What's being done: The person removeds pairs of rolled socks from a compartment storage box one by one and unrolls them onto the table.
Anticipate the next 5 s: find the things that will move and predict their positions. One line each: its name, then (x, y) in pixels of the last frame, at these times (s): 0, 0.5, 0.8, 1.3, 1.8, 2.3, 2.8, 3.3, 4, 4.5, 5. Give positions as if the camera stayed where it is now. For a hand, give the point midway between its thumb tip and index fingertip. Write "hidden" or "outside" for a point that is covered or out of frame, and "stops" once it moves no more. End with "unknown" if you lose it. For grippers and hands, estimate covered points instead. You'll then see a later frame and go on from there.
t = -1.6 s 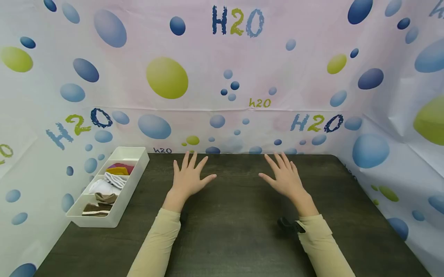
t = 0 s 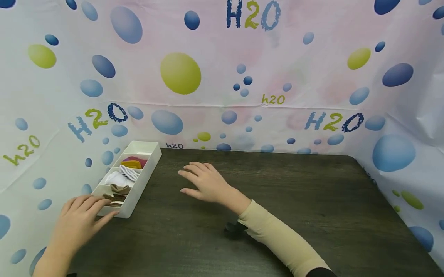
brown striped sock: (117, 196) (117, 196) (117, 196) (117, 196) (117, 196) (108, 196) (107, 197) (108, 198) (103, 186) (125, 175) (158, 173)
brown striped sock: (117, 195) (117, 195) (117, 195) (117, 195) (117, 195) (108, 196) (107, 197) (108, 198) (103, 186) (125, 175) (158, 173)
left hand: (110, 209) (106, 212) (105, 210) (100, 209) (100, 209) (100, 208) (99, 209) (100, 209) (100, 210) (103, 208) (111, 203)
right hand: (180, 183) (149, 196) (133, 197) (120, 195) (117, 201) (115, 202) (116, 201) (116, 202) (113, 189) (136, 176) (167, 173)

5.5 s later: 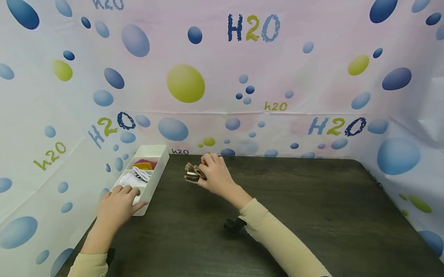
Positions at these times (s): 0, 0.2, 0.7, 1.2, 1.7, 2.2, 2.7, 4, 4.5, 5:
brown striped sock: (193, 174) (203, 173) (225, 175) (245, 185) (259, 195) (265, 199) (268, 199) (272, 202) (276, 203) (279, 205)
brown striped sock: (193, 174) (203, 173) (225, 175) (245, 185) (259, 195) (265, 199) (268, 199) (272, 202) (276, 203) (279, 205)
left hand: (140, 201) (152, 197) (183, 185) (213, 182) (236, 183) (254, 184) (261, 197) (268, 208) (270, 209) (270, 201)
right hand: (201, 175) (211, 174) (231, 178) (251, 188) (266, 197) (271, 199) (272, 197) (275, 197) (286, 206) (291, 219)

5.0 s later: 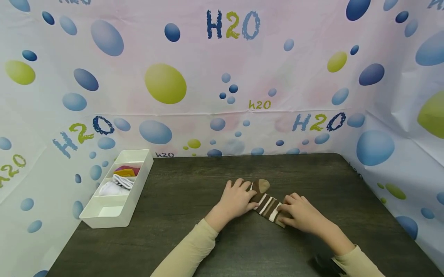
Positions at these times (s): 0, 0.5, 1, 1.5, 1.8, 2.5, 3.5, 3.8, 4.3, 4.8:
brown striped sock: (266, 204) (265, 208) (264, 209) (263, 208) (266, 209) (263, 204) (262, 197) stops
brown striped sock: (266, 204) (265, 208) (265, 209) (265, 208) (266, 209) (265, 204) (263, 197) stops
left hand: (258, 200) (262, 195) (260, 193) (257, 198) (261, 215) (264, 239) unknown
right hand: (279, 217) (269, 228) (269, 217) (269, 195) (266, 193) (259, 184) (252, 169) (253, 169) (250, 175) (247, 174)

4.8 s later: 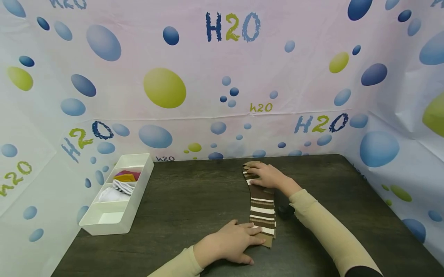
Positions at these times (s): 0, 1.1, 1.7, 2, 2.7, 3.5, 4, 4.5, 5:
brown striped sock: (262, 201) (260, 202) (255, 197) (255, 195) (258, 192) (264, 195) (268, 194) (271, 195) (269, 199)
brown striped sock: (263, 201) (261, 202) (257, 198) (255, 196) (259, 193) (264, 197) (268, 196) (270, 197) (269, 200)
left hand: (262, 255) (256, 254) (244, 231) (236, 221) (232, 206) (238, 185) (246, 179) (254, 178) (261, 181)
right hand: (248, 177) (248, 177) (267, 174) (276, 179) (291, 190) (300, 218) (300, 223) (296, 236) (289, 247)

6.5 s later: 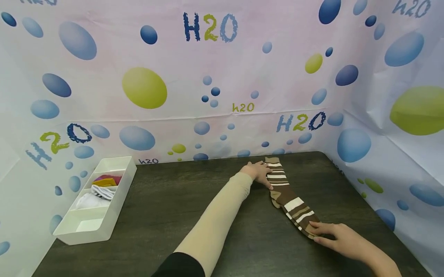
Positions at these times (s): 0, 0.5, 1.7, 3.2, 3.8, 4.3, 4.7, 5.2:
brown striped sock: (286, 195) (300, 192) (316, 191) (315, 192) (314, 185) (305, 186) (295, 192) (288, 199)
brown striped sock: (285, 196) (299, 192) (319, 194) (326, 197) stops
left hand: (272, 179) (287, 177) (305, 173) (307, 164) (305, 159) (294, 162) (285, 165) (278, 171)
right hand: (311, 239) (319, 232) (335, 226) (340, 226) (340, 214) (333, 217) (316, 221) (306, 231)

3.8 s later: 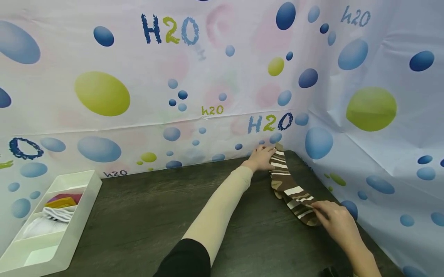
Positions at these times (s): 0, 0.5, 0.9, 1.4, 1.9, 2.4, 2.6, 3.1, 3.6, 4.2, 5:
brown striped sock: (286, 183) (277, 184) (269, 192) (263, 199) (265, 199) (267, 201) stops
left hand: (276, 158) (267, 162) (258, 166) (253, 172) unknown
right hand: (310, 209) (302, 212) (287, 218) (279, 230) (285, 238) (292, 218) (291, 218) (291, 221) (293, 222) (296, 221) (291, 205)

